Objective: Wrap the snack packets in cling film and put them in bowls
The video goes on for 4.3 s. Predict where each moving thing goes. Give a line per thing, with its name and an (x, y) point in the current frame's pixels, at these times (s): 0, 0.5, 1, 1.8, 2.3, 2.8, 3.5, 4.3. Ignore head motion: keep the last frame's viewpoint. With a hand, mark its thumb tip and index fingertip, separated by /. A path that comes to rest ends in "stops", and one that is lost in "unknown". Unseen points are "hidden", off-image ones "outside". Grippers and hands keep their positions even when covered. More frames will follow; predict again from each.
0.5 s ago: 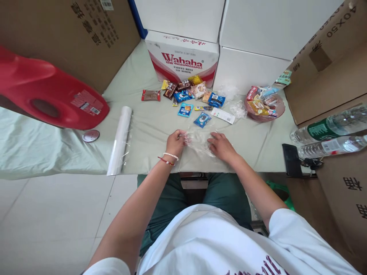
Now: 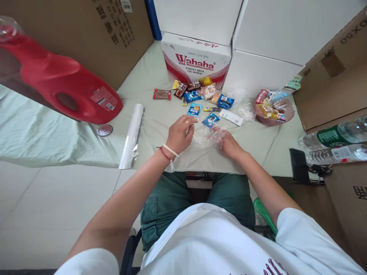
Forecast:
clear cling film sheet: (205, 137) (216, 142) (200, 137) (199, 145) (200, 147) (198, 150) (195, 147) (188, 150)
left hand: (191, 127)/(199, 125) (212, 127)/(203, 129) (191, 129)/(186, 129) (170, 126)/(172, 130) (173, 130)/(175, 133) (171, 129)/(163, 124) (191, 145)/(189, 133) (180, 143)/(174, 131)
right hand: (218, 143)/(209, 138) (214, 146)/(204, 139) (225, 133)/(218, 131) (234, 155)/(228, 158) (186, 154)/(188, 147) (187, 176)/(187, 177) (199, 147)/(199, 136) (205, 81)/(206, 75)

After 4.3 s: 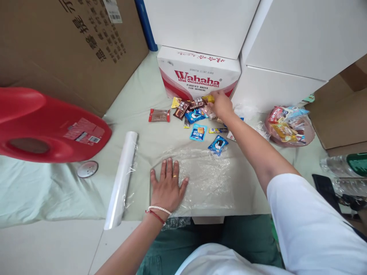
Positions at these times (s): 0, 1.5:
yellow snack packet: (209, 99) (198, 188)
left hand: (185, 178)/(177, 162) (169, 182)/(170, 167)
right hand: (211, 100)/(212, 94) (208, 189)/(201, 175)

